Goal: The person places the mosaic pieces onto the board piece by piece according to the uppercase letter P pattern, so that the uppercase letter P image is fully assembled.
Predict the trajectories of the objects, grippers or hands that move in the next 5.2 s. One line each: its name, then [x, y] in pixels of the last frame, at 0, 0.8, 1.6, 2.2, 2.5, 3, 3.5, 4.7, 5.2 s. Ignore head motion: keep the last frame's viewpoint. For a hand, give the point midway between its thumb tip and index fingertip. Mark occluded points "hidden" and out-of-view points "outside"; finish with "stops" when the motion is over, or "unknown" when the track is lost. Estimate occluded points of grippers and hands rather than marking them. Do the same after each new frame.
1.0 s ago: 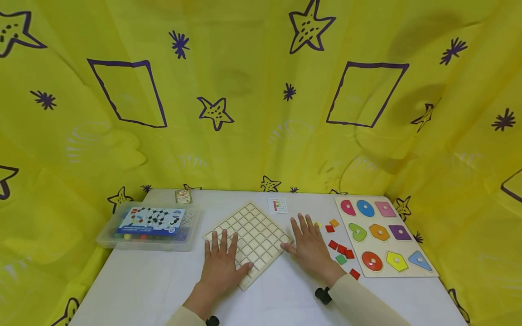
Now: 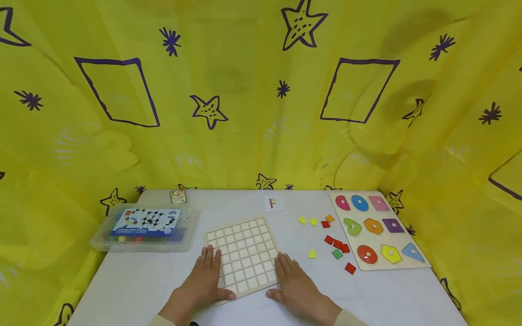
wooden grid board: [244, 257] [256, 263] stops
yellow square mosaic tile: [312, 254] [312, 254] [312, 254] [312, 253] [309, 252] [306, 252] [305, 249] [306, 244] [303, 238]
right hand: [275, 278] [291, 288] [302, 267] [314, 255] [313, 251] [313, 248] [311, 248] [309, 246] [306, 239]

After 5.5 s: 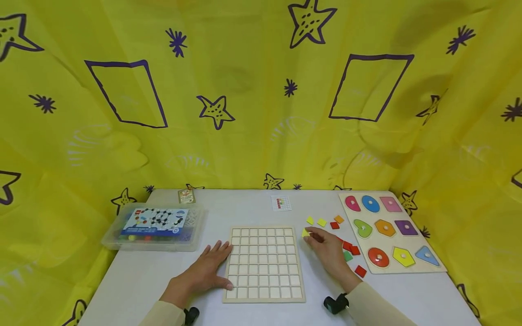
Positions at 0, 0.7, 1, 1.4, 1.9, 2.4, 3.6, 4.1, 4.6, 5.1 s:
yellow square mosaic tile: [306, 233] [294, 226] [288, 225] [279, 229] [273, 235] [272, 238] stops
right hand: [309, 234] [299, 228] [291, 226] [282, 229] [276, 236] [275, 239] [275, 241] [280, 235] [300, 223] [325, 217]

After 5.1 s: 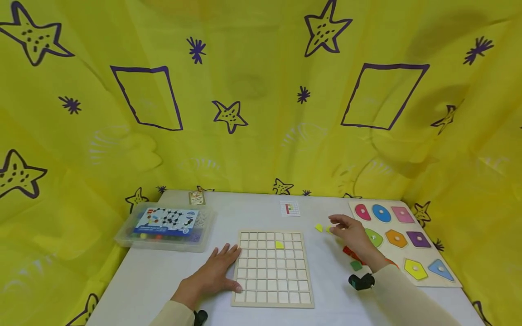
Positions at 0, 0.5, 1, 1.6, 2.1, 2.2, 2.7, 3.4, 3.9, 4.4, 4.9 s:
orange square mosaic tile: [349, 227] [349, 227] [349, 227] [350, 227] [350, 226] [351, 226] [353, 220] [341, 219] [323, 221] [301, 228] [285, 233]
right hand: [334, 224] [354, 223] [353, 228] [356, 229] [357, 228] [357, 228] [360, 222] [348, 220] [329, 222] [307, 229] [290, 234]

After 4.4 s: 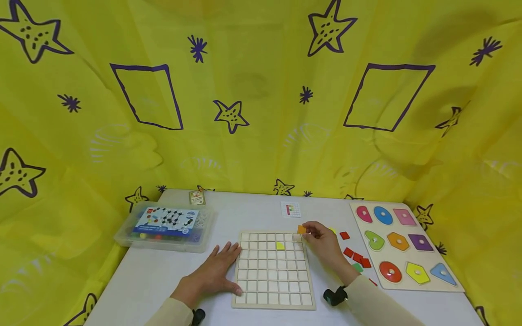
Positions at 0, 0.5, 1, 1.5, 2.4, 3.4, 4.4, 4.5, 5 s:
orange square mosaic tile: [302, 229] [286, 234] [275, 238] [272, 241] [271, 245] stops
right hand: [308, 231] [291, 236] [280, 240] [277, 243] [276, 246] [279, 241] [323, 224] [335, 224] [352, 232]

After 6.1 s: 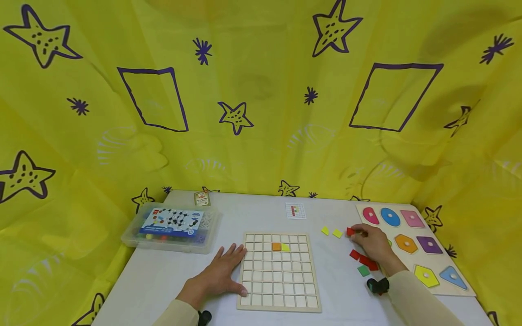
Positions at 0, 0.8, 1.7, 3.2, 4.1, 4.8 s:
red square mosaic tile: [351, 232] [341, 226] [306, 225] [269, 239] [267, 245] [267, 246]
right hand: [357, 234] [346, 228] [312, 226] [274, 240] [271, 246] [272, 248]

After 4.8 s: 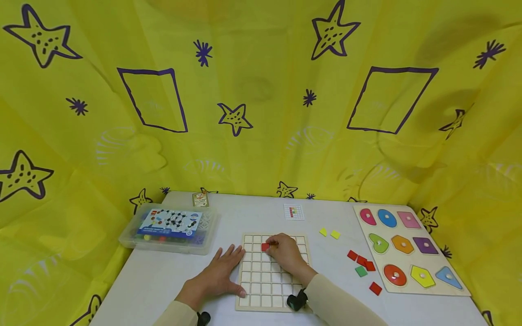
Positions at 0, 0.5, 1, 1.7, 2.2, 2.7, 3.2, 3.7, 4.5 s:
right hand: [271, 249] [270, 247] [271, 241] [291, 236] [328, 237] [372, 254] [381, 276] [376, 287] [376, 281]

